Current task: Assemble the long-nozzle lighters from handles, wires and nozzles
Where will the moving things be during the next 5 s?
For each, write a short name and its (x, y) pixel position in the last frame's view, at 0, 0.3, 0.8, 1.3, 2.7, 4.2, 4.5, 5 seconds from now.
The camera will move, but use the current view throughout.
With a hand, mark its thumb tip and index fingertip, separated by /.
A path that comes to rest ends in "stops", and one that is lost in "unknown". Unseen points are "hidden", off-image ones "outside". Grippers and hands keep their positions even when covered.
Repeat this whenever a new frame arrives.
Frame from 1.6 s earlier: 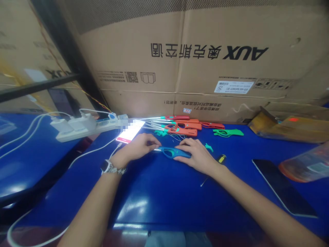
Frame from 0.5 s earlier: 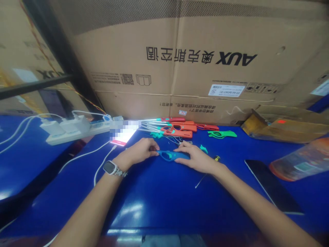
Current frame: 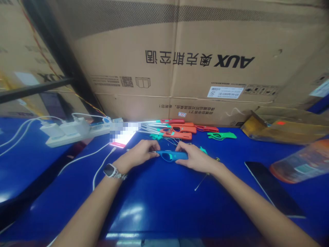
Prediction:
blue long-nozzle lighter: (169, 156) (171, 153) (173, 153) (175, 157) (175, 156) (173, 155) (173, 145) (171, 143)
left hand: (160, 155)/(160, 153) (165, 154)/(171, 147) (169, 152)/(172, 151) (171, 156)/(173, 156) (168, 155)/(174, 156) (170, 155)/(172, 154) (169, 145)/(169, 133) (178, 145)/(176, 135)
right hand: (177, 162)/(177, 155) (180, 158)/(178, 152) (181, 157)/(177, 153) (178, 159)/(175, 155) (174, 160)/(174, 155) (176, 158)/(177, 157) (177, 151)/(177, 152) (175, 151)/(170, 143)

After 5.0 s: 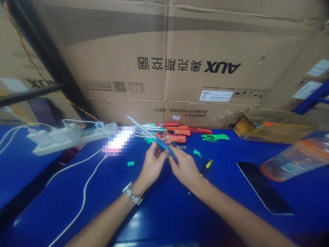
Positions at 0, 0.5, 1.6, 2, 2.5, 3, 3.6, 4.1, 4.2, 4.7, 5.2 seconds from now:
blue long-nozzle lighter: (164, 147) (164, 147) (161, 149) (159, 161) (163, 155) (161, 158) (164, 157) (166, 154) (166, 161) (170, 160) (170, 161)
black and yellow screwdriver: (205, 171) (205, 171) (205, 171) (205, 171) (205, 171) (205, 171) (205, 171) (205, 171) (205, 171) (204, 185) (197, 169)
left hand: (172, 149)/(169, 139) (170, 148)/(168, 140) (160, 136)/(163, 143) (156, 133)/(155, 141) (154, 122)/(152, 138) (154, 126)/(152, 141) (155, 124)/(158, 139) (166, 163)/(165, 151) (169, 171)/(175, 153) (170, 164)/(172, 151) (169, 164)/(171, 153)
right hand: (169, 155)/(165, 147) (167, 157)/(164, 146) (162, 157)/(156, 157) (160, 154)/(159, 171) (165, 157)/(168, 171) (167, 171)/(177, 175) (163, 157)/(166, 167) (168, 159)/(173, 168) (168, 161)/(173, 170) (201, 190)/(194, 185) (177, 163)/(174, 163)

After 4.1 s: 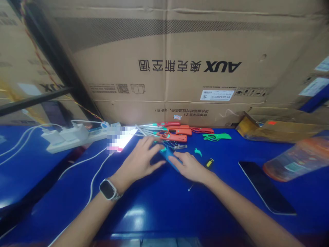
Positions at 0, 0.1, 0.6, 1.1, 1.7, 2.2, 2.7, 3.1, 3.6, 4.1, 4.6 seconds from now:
blue long-nozzle lighter: (167, 152) (166, 160) (172, 161) (172, 160) (164, 156) stops
black and yellow screwdriver: (207, 167) (207, 167) (202, 183) (193, 166) (174, 152) (164, 154) (172, 134) (177, 134) (176, 135) (188, 132) (185, 132)
left hand: (167, 161)/(166, 150) (170, 169)/(176, 152) (170, 162)/(173, 150) (170, 162)/(172, 151) (177, 161)/(168, 165) (159, 144)/(163, 156) (158, 142)/(158, 151) (158, 144)/(157, 151) (158, 144)/(157, 148) (171, 148)/(168, 144) (168, 148)/(168, 151)
right hand: (169, 158)/(174, 166) (168, 159)/(173, 168) (200, 187)/(193, 182) (176, 161)/(174, 161) (179, 133)/(179, 131) (169, 152)/(164, 147) (169, 135)/(169, 138) (173, 133)/(173, 137) (172, 134)/(172, 140) (182, 131)/(181, 135) (180, 134)/(178, 137)

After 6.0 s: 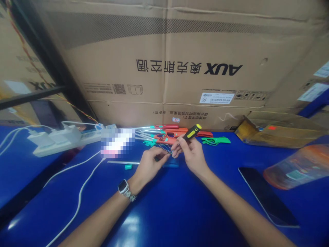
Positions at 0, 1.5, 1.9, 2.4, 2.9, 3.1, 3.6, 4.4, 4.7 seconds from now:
black and yellow screwdriver: (187, 137) (185, 139) (187, 138) (187, 138) (181, 141) stops
left hand: (169, 154)/(170, 157) (176, 163)/(175, 156) (173, 158)/(173, 160) (177, 163)/(174, 155) (173, 165)/(173, 157) (174, 164)/(172, 157) (174, 165)/(172, 157) (180, 152)/(180, 153) (179, 152)/(181, 153)
right hand: (179, 137)/(178, 140) (179, 142)/(179, 144) (181, 139)/(180, 142) (178, 139)/(181, 141) (173, 144)/(175, 143) (173, 144)/(174, 142) (173, 143)/(177, 143) (175, 144)/(176, 142) (176, 145)/(176, 143)

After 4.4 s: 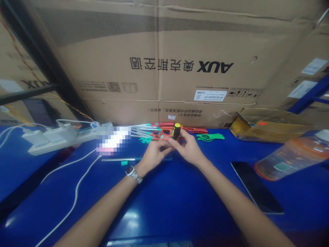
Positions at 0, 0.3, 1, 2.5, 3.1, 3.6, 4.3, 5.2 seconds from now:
left hand: (174, 148)/(175, 149) (173, 149)/(176, 150) (172, 148)/(174, 149) (169, 160)/(171, 156) stops

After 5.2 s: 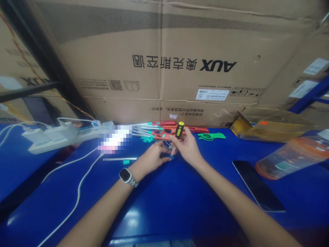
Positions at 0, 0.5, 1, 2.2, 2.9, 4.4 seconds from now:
blue long-nozzle lighter: (166, 156) (165, 156) (166, 156) (166, 156) (162, 157) (170, 130)
black and yellow screwdriver: (178, 134) (175, 137) (175, 138) (175, 137) (182, 159) (185, 165)
left hand: (171, 160)/(172, 156) (171, 160)/(173, 156) (171, 160)/(173, 154) (170, 160)/(172, 154) (160, 161)/(161, 154) (169, 131)/(171, 128)
right hand: (170, 137)/(173, 134) (166, 139)/(176, 139) (168, 142)/(179, 143) (172, 140)/(171, 144) (178, 160)/(188, 164) (176, 133)/(175, 127)

